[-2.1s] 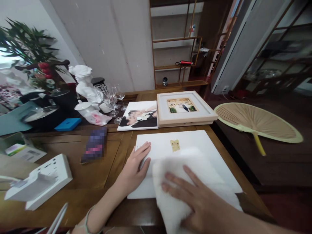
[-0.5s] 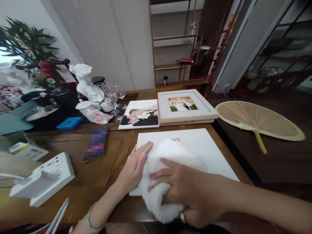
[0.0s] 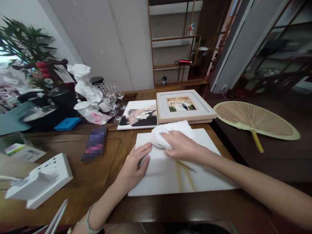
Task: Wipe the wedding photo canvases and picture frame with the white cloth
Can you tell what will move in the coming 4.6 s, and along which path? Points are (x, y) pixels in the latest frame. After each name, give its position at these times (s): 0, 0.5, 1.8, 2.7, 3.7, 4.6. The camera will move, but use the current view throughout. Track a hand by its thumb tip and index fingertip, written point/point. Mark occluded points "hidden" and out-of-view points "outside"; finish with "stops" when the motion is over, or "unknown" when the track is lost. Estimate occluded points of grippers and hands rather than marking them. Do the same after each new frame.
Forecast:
white cloth: (173, 138) (183, 136) (226, 170) (184, 166) (172, 150) (204, 145)
left hand: (150, 157)/(155, 148) (150, 157)/(155, 147) (150, 157)/(155, 147) (150, 157)/(155, 148) (146, 161)/(147, 148) (128, 151)/(135, 153)
right hand: (169, 147)/(163, 145) (173, 138)/(169, 139) (221, 186)/(211, 176) (191, 192)/(172, 187) (162, 163)/(163, 162) (212, 167)/(207, 170)

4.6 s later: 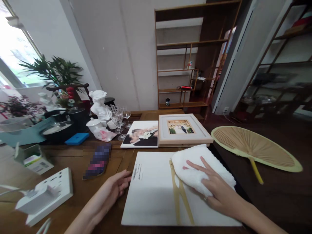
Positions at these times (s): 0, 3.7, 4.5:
white cloth: (201, 170) (201, 183) (201, 183)
dark bridal photo canvas with white back: (175, 186) (124, 174) (136, 147)
white couple portrait canvas: (142, 133) (135, 120) (133, 125)
left hand: (129, 170)/(135, 173) (106, 186)/(108, 175) (135, 153)/(130, 153)
right hand: (209, 195)/(204, 198) (145, 125)/(133, 120) (144, 128)/(130, 124)

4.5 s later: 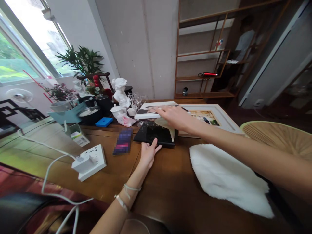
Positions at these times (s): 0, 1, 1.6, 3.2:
white couple portrait canvas: (156, 110) (159, 118) (161, 118) (163, 118)
left hand: (156, 139)/(151, 138) (143, 129)/(154, 126) (147, 127)/(155, 126) (186, 116)/(184, 117)
right hand: (167, 115)/(153, 109) (158, 131)/(152, 121) (160, 132)/(156, 123) (231, 115)/(232, 118)

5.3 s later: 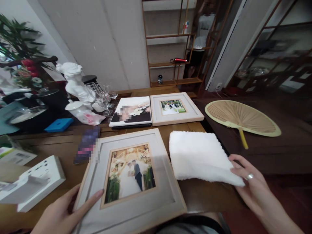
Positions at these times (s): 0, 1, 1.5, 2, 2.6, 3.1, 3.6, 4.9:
white cloth: (201, 157) (209, 157) (206, 156) (208, 160) (217, 167) (201, 163) hidden (209, 146)
wooden frame with golden arch wedding photo: (131, 174) (141, 162) (141, 162) (141, 162) (141, 162) (141, 162) (144, 162) (166, 156)
left hand: (101, 188)/(97, 185) (183, 172)/(190, 161) (186, 167)/(195, 156) (197, 175)/(205, 166) (192, 157)/(183, 141) (170, 149)/(173, 146) (114, 171)/(110, 158) (139, 158)/(143, 144)
right hand: (228, 168)/(230, 161) (238, 169)/(241, 164) (219, 190)/(208, 174) (212, 198)/(205, 178) (227, 158)/(222, 143) (205, 169)/(203, 145) unknown

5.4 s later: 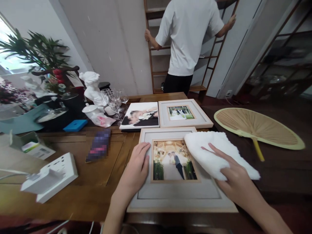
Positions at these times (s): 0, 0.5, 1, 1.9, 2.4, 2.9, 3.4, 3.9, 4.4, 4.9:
white cloth: (218, 153) (231, 131) (194, 134) (192, 127) (207, 190) (194, 130) (197, 186) (198, 133) (204, 181) (186, 140)
right hand: (222, 173)/(223, 185) (224, 147)/(219, 148) (198, 156)/(188, 154) (191, 144)/(181, 141) (203, 217)/(186, 205) (191, 147)/(182, 144) (202, 208)/(182, 196) (194, 152)/(186, 150) (215, 198)/(190, 188) (184, 160)/(172, 158)

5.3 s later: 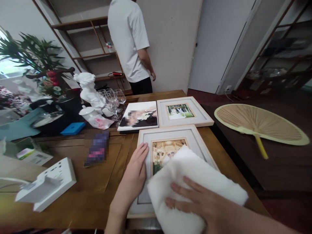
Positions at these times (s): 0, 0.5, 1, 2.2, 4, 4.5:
white cloth: (182, 140) (177, 140) (203, 181) hidden hidden (188, 125)
left hand: (144, 160)/(151, 147) (148, 159)/(151, 147) (148, 158)/(150, 148) (152, 161)/(156, 153) (151, 161)/(153, 147) (153, 164)/(152, 148)

